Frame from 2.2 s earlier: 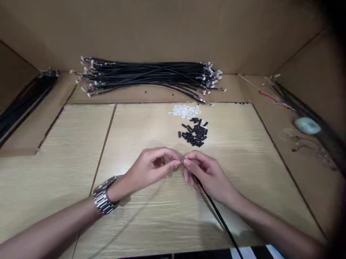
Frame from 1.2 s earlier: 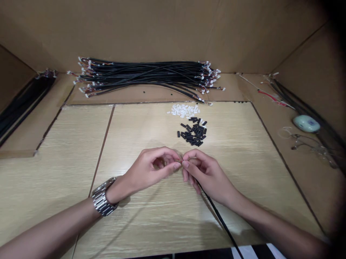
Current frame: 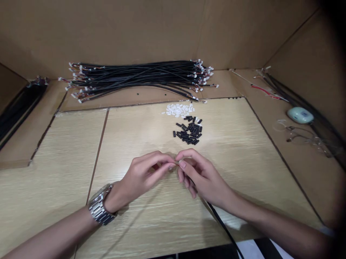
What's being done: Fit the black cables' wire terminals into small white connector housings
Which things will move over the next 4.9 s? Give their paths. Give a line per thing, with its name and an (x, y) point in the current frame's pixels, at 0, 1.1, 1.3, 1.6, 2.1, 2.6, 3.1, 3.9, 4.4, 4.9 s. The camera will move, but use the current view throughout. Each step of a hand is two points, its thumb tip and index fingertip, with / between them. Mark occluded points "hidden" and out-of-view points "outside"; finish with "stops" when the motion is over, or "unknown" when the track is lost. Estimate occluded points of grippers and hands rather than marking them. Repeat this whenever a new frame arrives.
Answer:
black cable with colored wires: (214, 212) (215, 215) (216, 215) (219, 215) (223, 218) (223, 217) (204, 186) stops
small white connector housing: (171, 169) (172, 165) (172, 164) (174, 163) (175, 169) (177, 172) stops
left hand: (172, 167)/(176, 164) (171, 170)/(177, 167) (175, 175)/(174, 161) (172, 161)/(173, 168) (177, 169)/(177, 185) (178, 175)/(180, 183) (178, 178)/(182, 186) (177, 177)/(181, 185) (177, 175)/(179, 186) (178, 176)/(179, 187)
right hand: (179, 163)/(176, 161) (176, 165)/(177, 167) (179, 165)/(179, 170) (180, 169)/(181, 171) (183, 180)/(182, 180) (184, 178)/(186, 177) (185, 182)/(186, 181) (186, 181)/(187, 181) (188, 179)/(187, 182) (190, 175)/(187, 179)

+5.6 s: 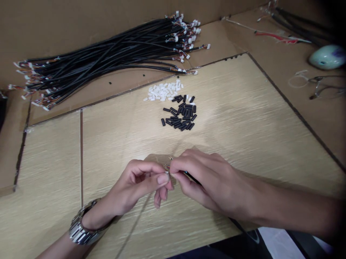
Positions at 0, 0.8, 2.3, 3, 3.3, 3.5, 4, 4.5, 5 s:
black cable with colored wires: (195, 181) (215, 216) (198, 208) (201, 214) (201, 212) (201, 212) (201, 211) (202, 216) (202, 220)
left hand: (169, 179)/(173, 192) (172, 182)/(174, 189) (172, 175)/(174, 178) (173, 175)/(173, 175) (174, 175)/(174, 172) (174, 175)/(174, 172) (174, 173)/(174, 169) (171, 169)/(172, 169) (165, 168)/(165, 162)
right hand: (176, 177)/(173, 178) (172, 171)/(169, 168) (176, 175)/(178, 177) (174, 177)/(179, 179) (173, 172)/(179, 174) (174, 173)/(178, 175) (183, 173)/(179, 178) (176, 170)/(175, 174) (166, 180)/(165, 183)

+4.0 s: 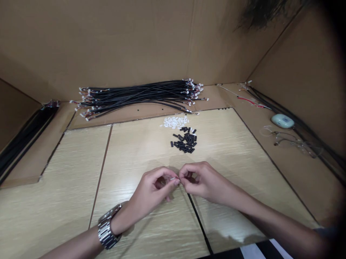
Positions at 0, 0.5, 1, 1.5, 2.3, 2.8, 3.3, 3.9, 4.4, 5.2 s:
black cable with colored wires: (197, 216) (198, 216) (198, 216) (204, 217) (204, 224) (206, 226) (205, 225) (207, 229) stops
small white connector housing: (173, 179) (173, 180) (174, 182) (174, 183) (176, 186) (176, 188) (177, 190) (176, 187) stops
left hand: (179, 182)/(178, 181) (178, 177)/(178, 179) (175, 175)/(175, 171) (175, 186)/(176, 178) (178, 186)/(179, 187) (180, 183)/(181, 189) (181, 183)/(179, 193) (181, 182)/(177, 194) (180, 182)/(177, 194) (180, 181)/(179, 192)
right hand: (185, 184)/(182, 187) (181, 179)/(180, 182) (174, 185)/(173, 187) (181, 186)/(182, 189) (184, 195)/(186, 197) (185, 192)/(182, 198) (186, 195)/(181, 198) (188, 193)/(182, 198) (186, 193)/(182, 195) (182, 191)/(178, 192)

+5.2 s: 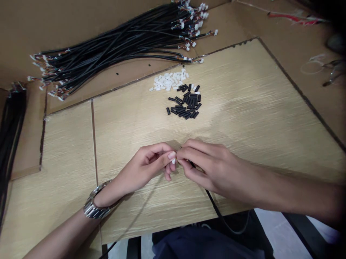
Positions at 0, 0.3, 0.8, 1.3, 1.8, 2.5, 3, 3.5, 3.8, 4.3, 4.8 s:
black cable with colored wires: (214, 204) (213, 203) (205, 197) (204, 196) (207, 194) (207, 192) (205, 195) (204, 195) (203, 194) (204, 193) (197, 197)
small white connector housing: (174, 160) (173, 159) (169, 159) (169, 159) (169, 159) (169, 160) (167, 163) (166, 161) (168, 160) (170, 161) hidden
left hand: (177, 154)/(178, 167) (177, 153)/(177, 165) (172, 153)/(173, 163) (172, 155)/(173, 163) (171, 154)/(172, 162) (170, 155)/(173, 159) (172, 158)/(175, 150) (171, 154)/(172, 154) (171, 154)/(172, 154) (172, 155)/(173, 155) (169, 153)/(172, 151)
right hand: (181, 166)/(177, 166) (181, 161)/(179, 164) (176, 162)/(173, 146) (170, 165)/(176, 161) (169, 156)/(176, 158) (171, 153)/(176, 151) (169, 160)/(176, 158) (170, 160)/(179, 158) (173, 152)/(177, 154) (177, 154)/(174, 154) (176, 166)/(170, 165)

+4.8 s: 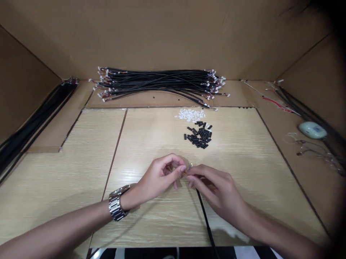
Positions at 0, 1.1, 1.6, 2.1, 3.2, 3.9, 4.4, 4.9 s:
black cable with colored wires: (204, 212) (215, 221) (220, 221) (221, 221) (218, 220) (215, 211) (215, 212) (217, 214)
left hand: (186, 169)/(185, 169) (186, 179)/(185, 187) (189, 180)/(186, 188) (187, 180)/(187, 188) (187, 180)/(189, 188) (187, 174)/(189, 174) (187, 173)/(188, 173) (188, 173)/(187, 170)
right hand: (190, 181)/(185, 178) (191, 184)/(189, 184) (192, 185)/(192, 185) (192, 184)/(191, 184) (193, 182)/(191, 182) (191, 174)/(196, 175) (190, 178)/(193, 180) (191, 169)/(192, 171)

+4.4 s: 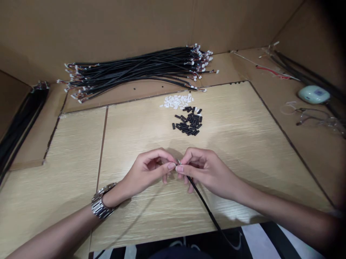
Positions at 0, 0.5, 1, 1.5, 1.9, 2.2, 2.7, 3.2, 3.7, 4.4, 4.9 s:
black cable with colored wires: (205, 204) (208, 205) (211, 208) (213, 213) (219, 213) (220, 215) (222, 217) (224, 215) (219, 213) (213, 215) (208, 208)
small white connector housing: hidden hidden hidden hidden hidden (173, 162) (173, 166) (173, 170) (173, 171) (174, 172) (171, 169)
left hand: (175, 167)/(176, 167) (175, 166)/(175, 164) (175, 165)/(174, 164) (174, 165)/(175, 162) (170, 170)/(173, 166) (171, 170)/(172, 165) (174, 169)/(174, 179) (174, 169)/(175, 183) (174, 171)/(174, 185) (176, 172)/(174, 187) (173, 168)/(172, 181)
right hand: (176, 172)/(181, 173) (177, 162)/(180, 163) (178, 166)/(177, 167) (178, 172)/(178, 175) (179, 168)/(179, 171) (181, 168)/(180, 169) (181, 174)/(179, 175) (184, 173)/(181, 175) (185, 173)/(181, 176) (184, 176)/(177, 177) (177, 170)/(179, 168)

